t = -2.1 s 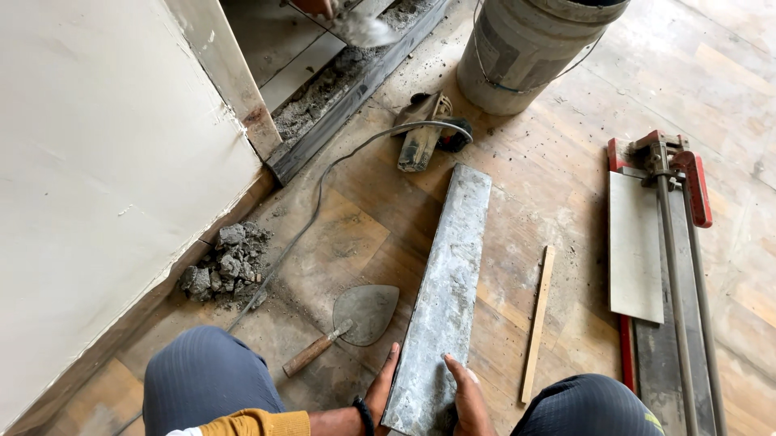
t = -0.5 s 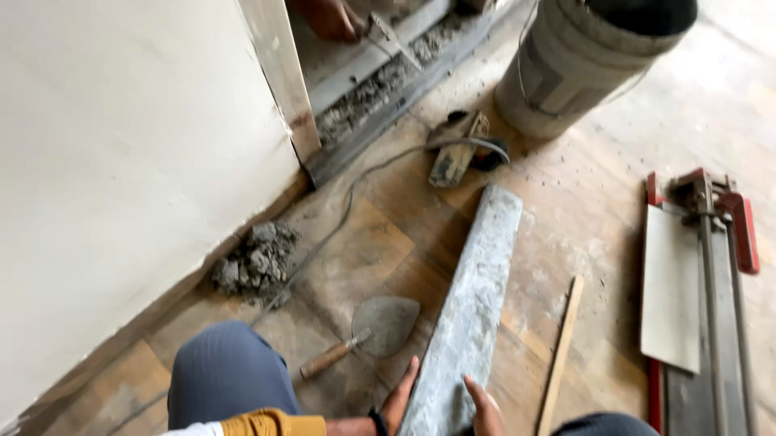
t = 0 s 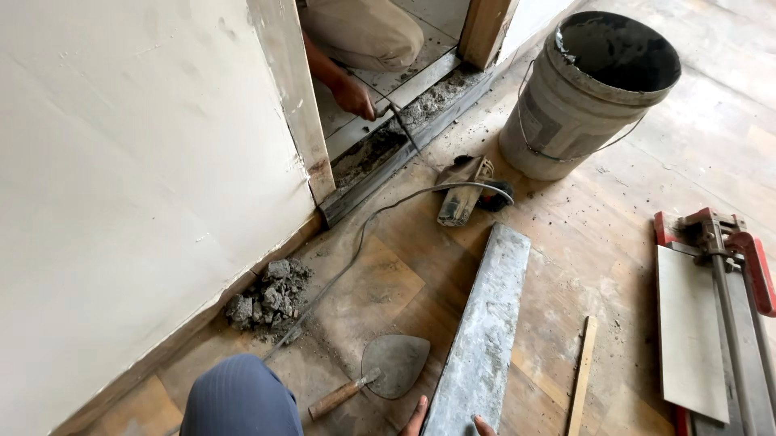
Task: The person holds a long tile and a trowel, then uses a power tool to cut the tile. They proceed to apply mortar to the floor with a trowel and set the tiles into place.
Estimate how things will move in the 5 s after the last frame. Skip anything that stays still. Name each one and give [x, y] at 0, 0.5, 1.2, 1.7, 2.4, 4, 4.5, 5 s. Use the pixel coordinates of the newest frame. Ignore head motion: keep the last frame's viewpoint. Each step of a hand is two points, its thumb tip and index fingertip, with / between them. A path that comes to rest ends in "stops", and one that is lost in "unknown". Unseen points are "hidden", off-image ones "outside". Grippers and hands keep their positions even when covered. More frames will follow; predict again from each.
long grey tile strip: [480, 351] [474, 334] [472, 340] [477, 340] [481, 338] [579, 336] [575, 331] [571, 346]

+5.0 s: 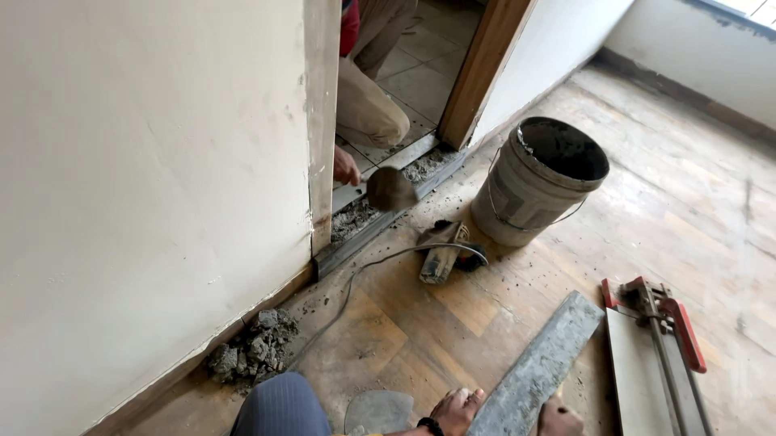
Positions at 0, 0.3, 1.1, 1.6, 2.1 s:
long grey tile strip: [537, 371] [532, 381] [604, 419] stops
wooden-handled trowel: [376, 415] [376, 415] [376, 415] [376, 415] outside
left hand: [481, 390]/[469, 405] [478, 410]/[465, 423] unknown

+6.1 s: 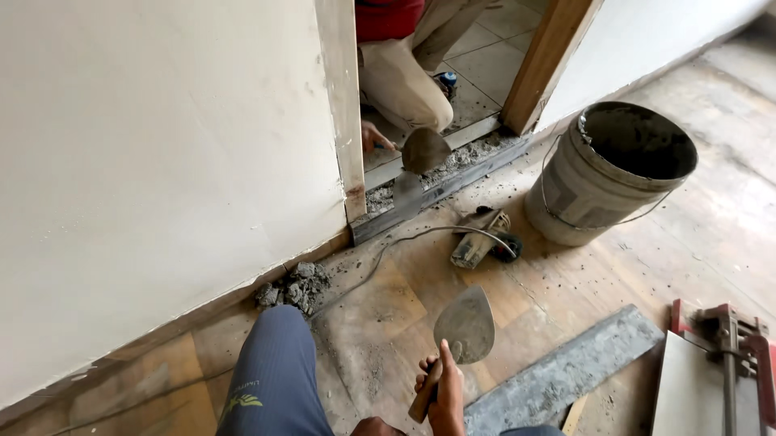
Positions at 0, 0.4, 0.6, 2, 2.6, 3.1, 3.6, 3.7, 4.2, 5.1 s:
wooden-handled trowel: [456, 345] [455, 343] [453, 341] [427, 359] [431, 360] [422, 363] [411, 353] [409, 354] [408, 358] [408, 363]
left hand: [399, 434]/outside [406, 426]/[399, 428] [404, 429]/[398, 430] outside outside outside outside outside outside outside
right hand: [446, 343]/[433, 362] [443, 341]/[433, 356] [441, 339]/[432, 354] [413, 363]/[407, 381] [416, 367]/[410, 385] [408, 367]/[402, 384] [399, 363]/[398, 384] [397, 364]/[397, 385] [395, 369]/[397, 390] [394, 374]/[396, 396]

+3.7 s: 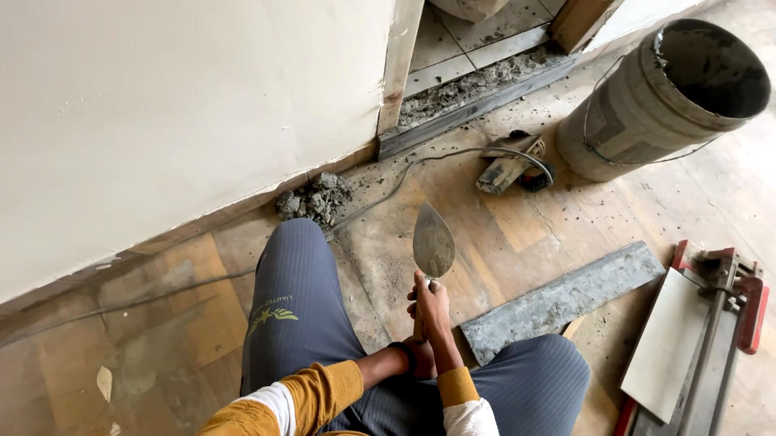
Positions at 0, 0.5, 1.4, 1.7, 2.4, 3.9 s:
wooden-handled trowel: [430, 263] [429, 267] [428, 271] [428, 271] [427, 273] [437, 297]
left hand: outside/[436, 435] [439, 373]/[435, 372] [432, 381]/[428, 377] [430, 383]/[425, 379] [427, 385]/[422, 382] [415, 402]/[411, 400]
right hand: [419, 271]/[416, 290] [416, 275]/[415, 293] [414, 279]/[414, 299] [414, 280]/[414, 299] [413, 283]/[414, 303] [429, 302]/[434, 313]

